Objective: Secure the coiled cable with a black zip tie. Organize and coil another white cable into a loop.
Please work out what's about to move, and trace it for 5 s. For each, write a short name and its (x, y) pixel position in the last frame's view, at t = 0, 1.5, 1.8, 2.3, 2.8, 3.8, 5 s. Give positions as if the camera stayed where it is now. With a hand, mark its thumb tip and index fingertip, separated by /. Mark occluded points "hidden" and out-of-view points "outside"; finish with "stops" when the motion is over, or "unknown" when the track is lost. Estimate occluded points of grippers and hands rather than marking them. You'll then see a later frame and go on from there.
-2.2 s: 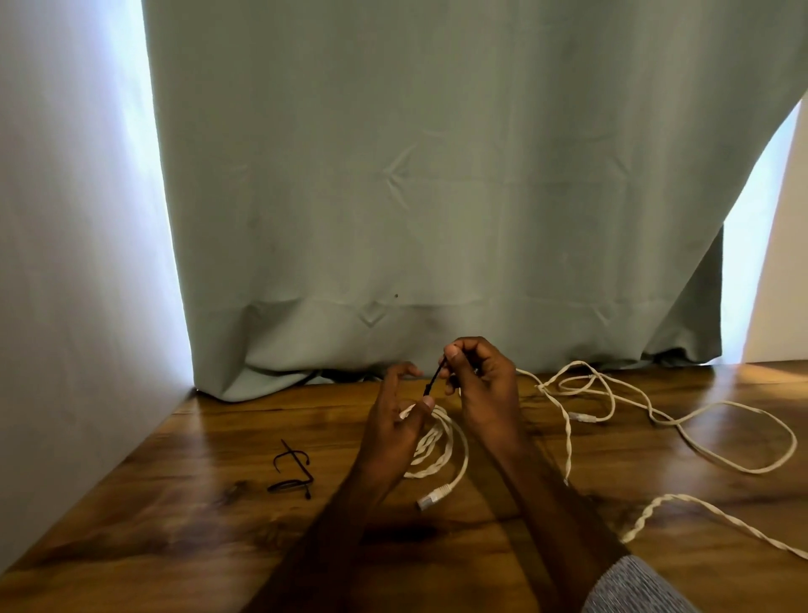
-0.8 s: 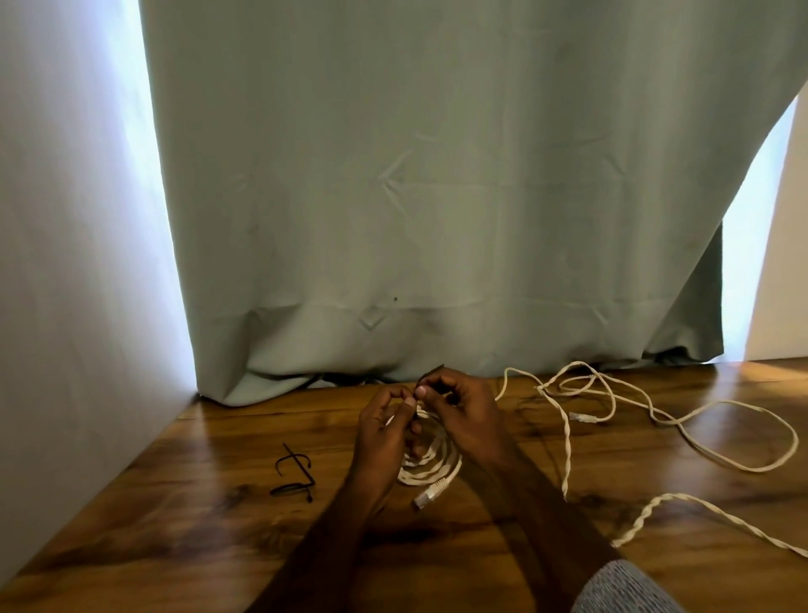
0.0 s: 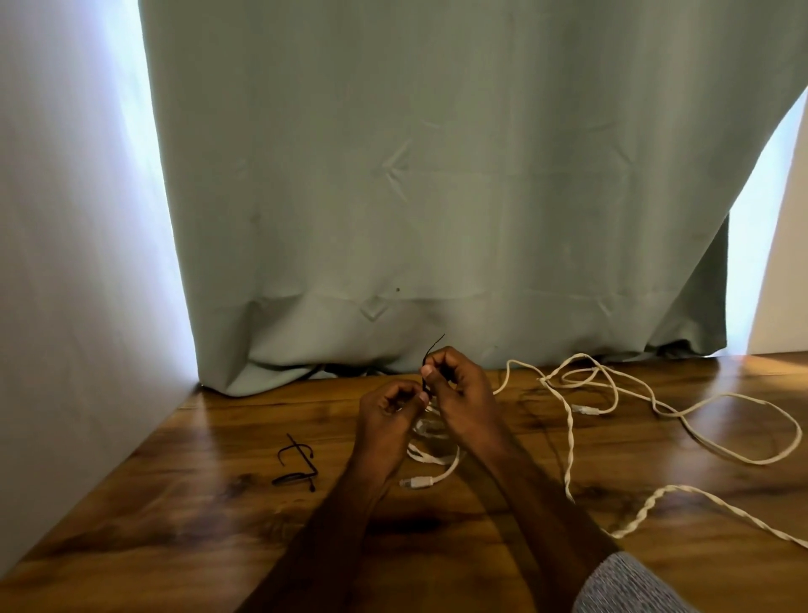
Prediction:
coiled white cable: (431, 442) (153, 539) stops
black zip tie: (425, 361) (170, 484) stops
twisted white cable: (662, 492) (662, 492) (662, 492) (662, 492) (662, 492) (662, 492) (680, 494)
left hand: (422, 396)/(429, 393) (138, 465)/(113, 492) (204, 415)/(181, 437) (442, 408)/(431, 425) (590, 460)/(584, 472) (710, 485)/(690, 474) (597, 272)/(642, 315)
right hand: (425, 367)/(422, 373) (173, 474)/(200, 468) (233, 434)/(250, 446) (471, 411)/(483, 417) (701, 478)/(671, 458) outside (670, 263)/(649, 263)

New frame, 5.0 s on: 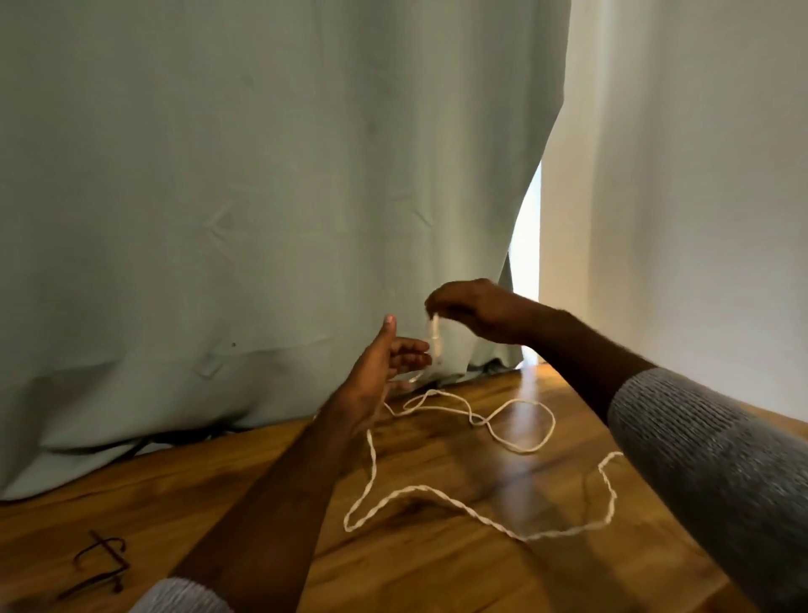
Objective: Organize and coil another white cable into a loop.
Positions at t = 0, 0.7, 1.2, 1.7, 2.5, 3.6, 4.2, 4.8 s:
twisted white cable: (436, 493) (343, 534) (284, 454) (285, 486) (289, 463) (271, 443) (257, 462) (270, 469)
left hand: (390, 321)/(428, 351) (326, 337)/(358, 341) (275, 412)/(299, 402) (277, 428)/(300, 435) (291, 439)/(281, 481) (253, 424)/(287, 414) (246, 421)/(258, 404) (285, 438)/(304, 450)
right hand: (440, 310)/(429, 310) (342, 385)/(333, 400) (306, 458)/(318, 456) (311, 484)/(315, 472) (293, 457)/(282, 477) (308, 453)/(311, 467) (295, 527)/(294, 503) (280, 461)/(293, 456)

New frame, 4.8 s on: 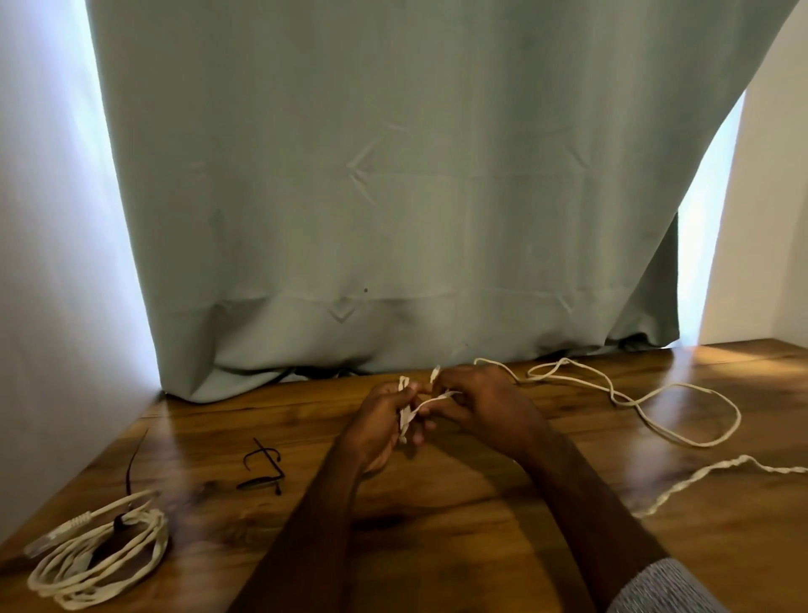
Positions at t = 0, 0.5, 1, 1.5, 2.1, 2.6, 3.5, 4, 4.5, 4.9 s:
twisted white cable: (412, 408) (425, 412) (426, 405) (404, 397) (392, 399) (426, 418) (427, 419) (441, 429) (435, 421) (422, 404)
left hand: (418, 381)/(436, 396) (420, 376)/(420, 411) (415, 369)/(423, 391) (395, 368)/(422, 360) (393, 371)/(404, 371) (430, 371)/(453, 422) (415, 375)/(428, 402) (431, 382)/(442, 411) (428, 383)/(446, 413) (403, 366)/(437, 385)
right hand: (419, 402)/(430, 400) (436, 378)/(425, 399) (445, 368)/(431, 382) (419, 423)/(426, 427) (432, 434)/(428, 419) (432, 397)/(436, 392) (427, 378)/(413, 382) (432, 376)/(419, 391) (436, 375)/(426, 392) (442, 372)/(427, 387)

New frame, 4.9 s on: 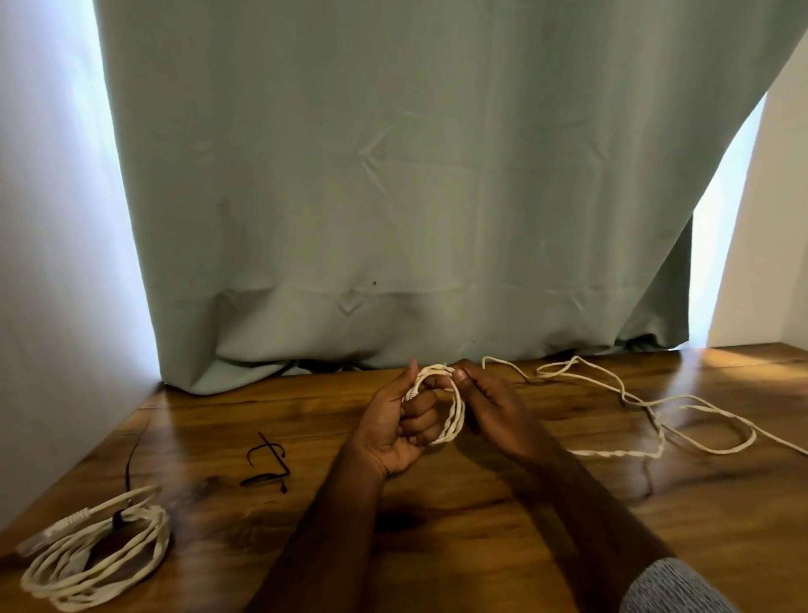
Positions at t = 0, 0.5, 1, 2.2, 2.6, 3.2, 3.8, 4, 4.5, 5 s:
twisted white cable: (436, 402) (414, 386) (400, 395) (452, 441) (445, 425) (453, 438) (452, 412) (448, 415) (456, 421) (431, 392)
left hand: (416, 362)/(452, 383) (401, 362)/(429, 353) (397, 367)/(405, 359) (457, 397)/(445, 420) (431, 372)/(431, 414) (448, 388)/(442, 419) (426, 366)/(432, 401) (432, 372)/(432, 405) (449, 368)/(441, 401) (404, 352)/(433, 372)
right hand: (457, 370)/(440, 384) (433, 425)/(440, 422) (425, 450)/(441, 443) (443, 390)/(438, 399) (445, 391)/(428, 388) (444, 389)/(428, 396) (450, 371)/(441, 385) (455, 366)/(445, 383) (458, 371)/(451, 390) (467, 372)/(449, 389)

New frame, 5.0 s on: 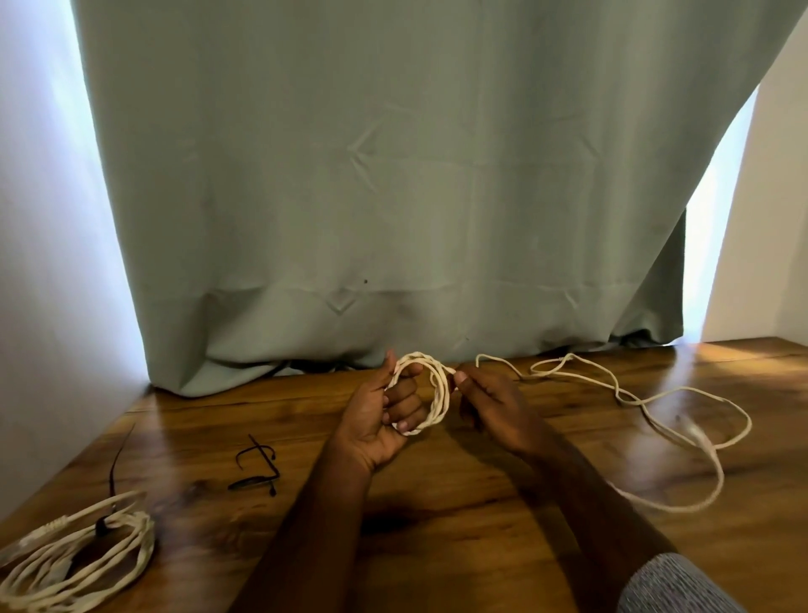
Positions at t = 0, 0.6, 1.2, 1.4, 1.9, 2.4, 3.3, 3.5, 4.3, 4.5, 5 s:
twisted white cable: (422, 392) (389, 382) (414, 382) (418, 386) (446, 423) (436, 425) (434, 414) (438, 421) (436, 409) stops
left hand: (395, 352)/(424, 371) (388, 354)/(398, 348) (428, 379)/(440, 380) (424, 380)/(437, 397) (446, 387)/(445, 405) (431, 377)/(449, 407) (414, 364)/(420, 410) (428, 373)/(422, 415) (416, 355)/(428, 397) (408, 354)/(425, 395) (412, 364)/(422, 396)
right hand: (458, 371)/(441, 389) (420, 436)/(432, 435) (426, 416)/(414, 414) (420, 407)/(416, 397) (442, 380)/(433, 380) (434, 368)/(432, 394) (457, 371)/(438, 389) (455, 371)/(444, 400) (443, 358)/(431, 374) (447, 364)/(433, 375) (455, 368)/(436, 386)

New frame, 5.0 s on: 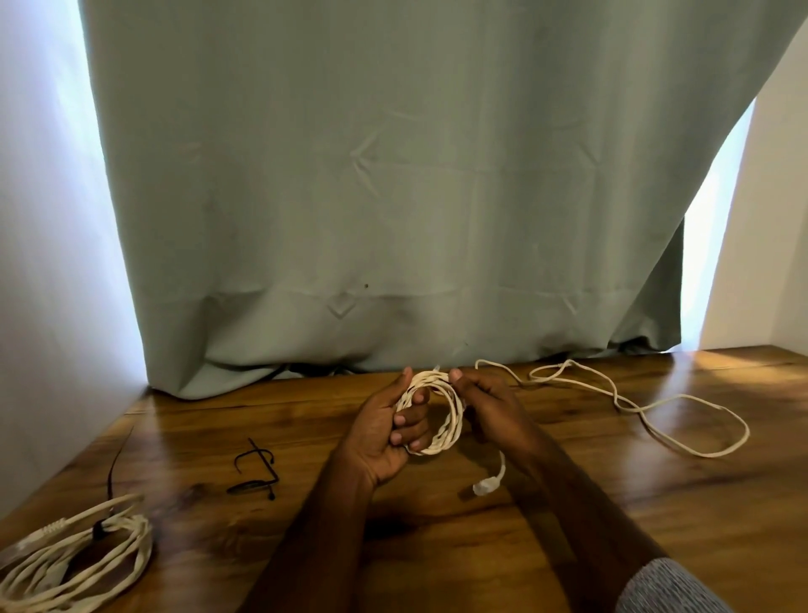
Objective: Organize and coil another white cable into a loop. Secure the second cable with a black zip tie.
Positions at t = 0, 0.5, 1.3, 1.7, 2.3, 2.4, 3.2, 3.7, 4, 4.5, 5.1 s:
twisted white cable: (431, 412) (424, 402) (394, 383) (418, 383) (433, 429) (435, 433) (437, 431) (419, 435) (357, 445) (212, 430) (274, 403)
black zip tie: (266, 473) (266, 473) (266, 473) (266, 473) (266, 473) (266, 473) (266, 473) (266, 473) (266, 473) (266, 473) (346, 402)
left hand: (412, 368)/(422, 401) (398, 362)/(414, 386) (395, 365)/(405, 369) (423, 385)/(440, 372) (403, 359)/(449, 396) (406, 361)/(443, 391) (433, 385)/(437, 409) (411, 393)/(427, 411) (331, 405)/(349, 414) (175, 399)/(191, 408) (244, 388)/(259, 389)
right hand: (455, 374)/(436, 391) (452, 378)/(437, 379) (411, 419)/(403, 412) (419, 407)/(418, 414) (416, 390)/(413, 391) (416, 389)/(417, 393) (437, 371)/(438, 381) (418, 380)/(426, 390) (338, 385)/(357, 399) (287, 460)/(269, 470) (352, 418)/(342, 412)

